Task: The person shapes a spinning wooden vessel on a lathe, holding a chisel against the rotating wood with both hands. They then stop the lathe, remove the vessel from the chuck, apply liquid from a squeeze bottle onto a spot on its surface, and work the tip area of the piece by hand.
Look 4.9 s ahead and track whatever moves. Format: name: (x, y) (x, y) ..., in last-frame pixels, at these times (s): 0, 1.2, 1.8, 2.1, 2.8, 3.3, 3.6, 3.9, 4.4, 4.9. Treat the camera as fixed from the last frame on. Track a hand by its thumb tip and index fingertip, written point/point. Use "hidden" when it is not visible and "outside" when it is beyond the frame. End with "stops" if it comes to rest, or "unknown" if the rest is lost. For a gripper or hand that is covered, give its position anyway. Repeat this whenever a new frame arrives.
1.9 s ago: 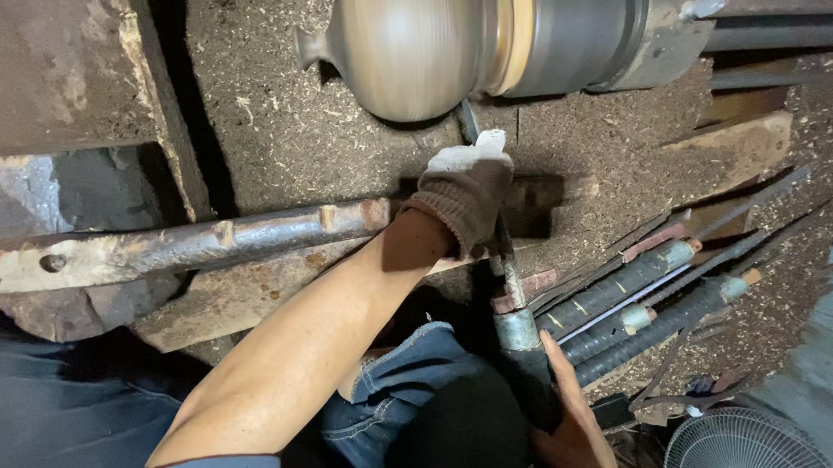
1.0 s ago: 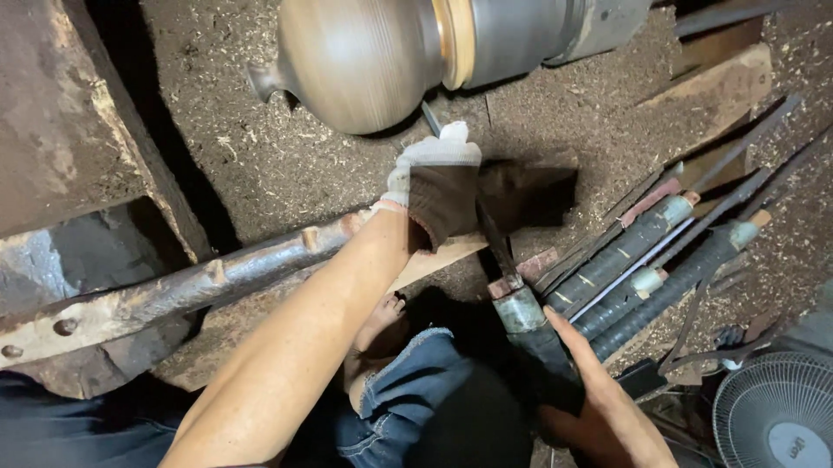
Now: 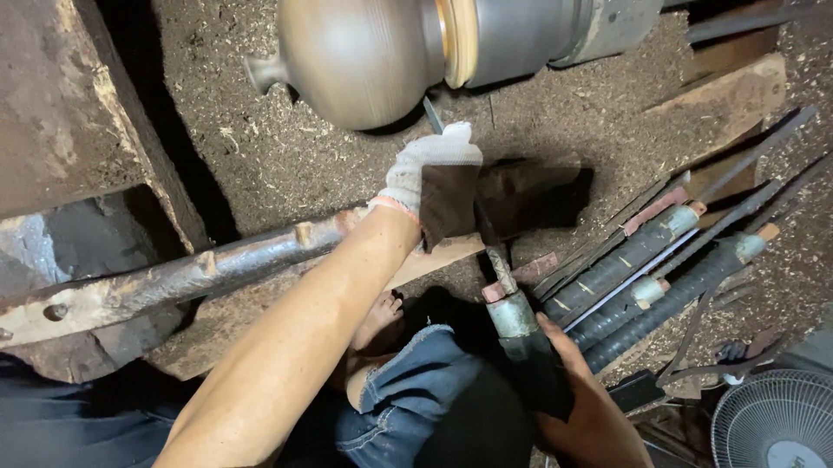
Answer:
left hand: (470, 170)/(457, 171) (473, 191)/(467, 172) (473, 189)/(467, 165) (472, 157)/(467, 149) (475, 174)/(472, 161) (467, 200)/(466, 177) (464, 191)/(466, 175) (487, 171)/(486, 142) (465, 191)/(468, 170) (471, 200)/(463, 185)

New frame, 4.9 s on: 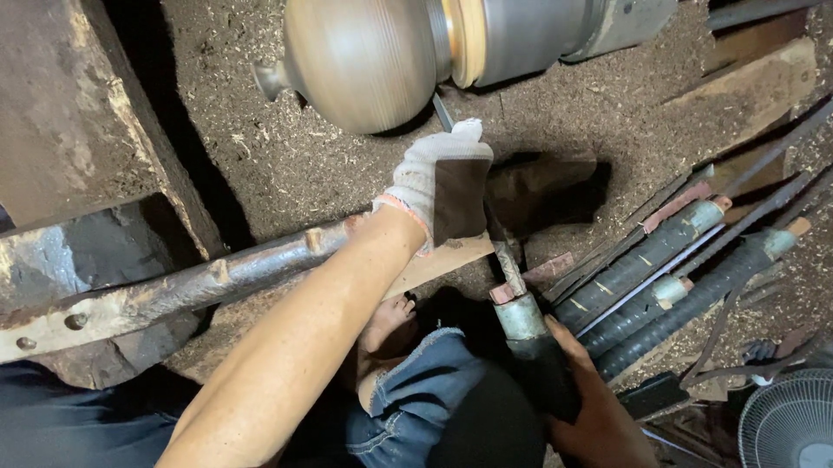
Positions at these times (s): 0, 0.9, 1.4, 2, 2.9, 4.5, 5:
long turning chisel with wrapped handle: (512, 276) (516, 272) (514, 275) (510, 272) (510, 272) hidden (485, 310)
left hand: (477, 199)/(468, 183) (480, 196)/(476, 176) (476, 200)/(475, 175) (476, 202)/(474, 177) (487, 193)/(484, 141) (442, 70)/outside (382, 146)/(368, 22)
right hand: (546, 395)/(547, 313) (552, 409)/(556, 312) (544, 415)/(550, 312) stops

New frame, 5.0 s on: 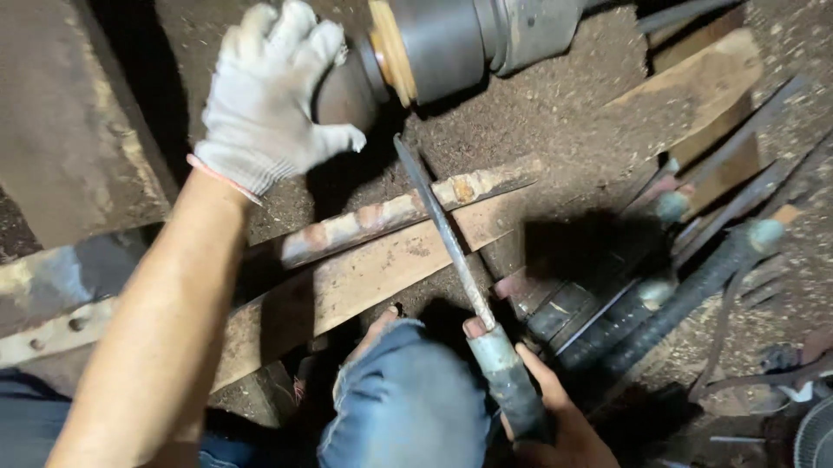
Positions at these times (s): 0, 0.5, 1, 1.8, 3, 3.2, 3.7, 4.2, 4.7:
long turning chisel with wrapped handle: (479, 306) (511, 310) (546, 315) (526, 241) (505, 263) (506, 263) (527, 240) (523, 246) (508, 255)
metal tool rest bar with pegs: (276, 254) (272, 264) (300, 264) (249, 262) stops
left hand: (355, 138)/(328, 32) (248, 339)/(230, 254) (225, 308)/(216, 273) (453, 191)/(446, 172) (454, 189)/(456, 182) (453, 191)/(454, 185) (451, 194)/(451, 186) (455, 190)/(452, 180) (461, 184)/(460, 168)

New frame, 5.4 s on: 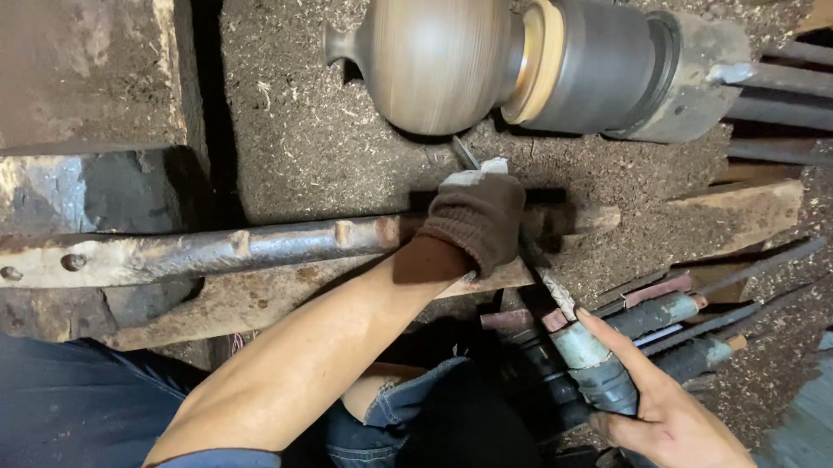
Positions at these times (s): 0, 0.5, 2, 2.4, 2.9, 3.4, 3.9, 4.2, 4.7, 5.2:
long turning chisel with wrapped handle: (554, 289) (547, 294) (545, 295) (553, 286) (548, 293) (536, 291) (551, 293) (539, 294) (533, 294) (529, 296)
right hand: (600, 426)/(581, 322) (566, 420)/(562, 322) (568, 417)/(557, 322) (600, 415)/(579, 326) (572, 418)/(556, 322) (544, 411)/(544, 330) (569, 414)/(556, 327) (552, 421)/(545, 336) (549, 406)/(538, 334) (531, 408)/(538, 335)

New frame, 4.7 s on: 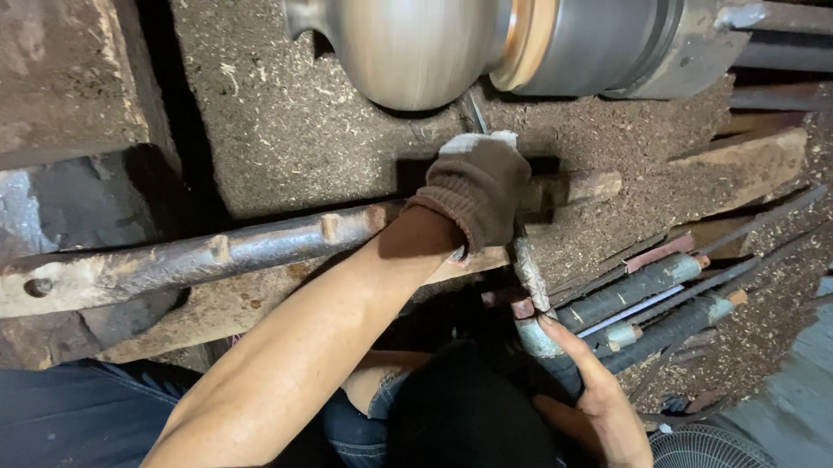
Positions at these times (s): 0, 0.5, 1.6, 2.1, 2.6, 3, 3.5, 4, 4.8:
long turning chisel with wrapped handle: (532, 281) (528, 282) (511, 303) (519, 305) (524, 303) (521, 291) (532, 286) (529, 294) (517, 299)
left hand: (496, 207)/(496, 197) (499, 211)/(501, 190) (482, 125)/outside (548, 294)/(565, 187) (512, 255)/(514, 212) (508, 234)/(507, 193) (493, 232)/(489, 208) (493, 239)/(484, 213) (501, 217)/(516, 176)
right hand: (551, 394)/(539, 321) (532, 396)/(538, 322) (538, 358)/(525, 337) (536, 327)/(517, 322) (540, 399)/(533, 331) (533, 380)/(540, 316) (556, 405)/(555, 311) (550, 391)/(547, 320) (553, 349)/(533, 332)

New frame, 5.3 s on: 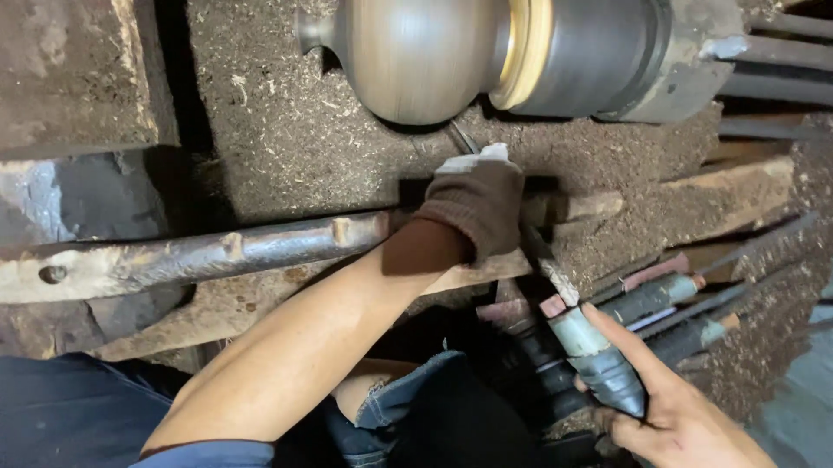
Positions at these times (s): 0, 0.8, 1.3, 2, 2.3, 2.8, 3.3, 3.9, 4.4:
long turning chisel with wrapped handle: (558, 279) (551, 291) (543, 291) (536, 291) (536, 291) (553, 287) (549, 286) (541, 289) (539, 290)
left hand: (504, 213)/(493, 210) (507, 224)/(503, 215) stops
right hand: (613, 428)/(590, 321) (579, 434)/(574, 332) (575, 410)/(567, 335) (572, 384)/(557, 348) (573, 373)/(557, 345) (587, 421)/(578, 333) (579, 399)/(566, 333) (580, 392)/(557, 337) (574, 382)/(561, 341)

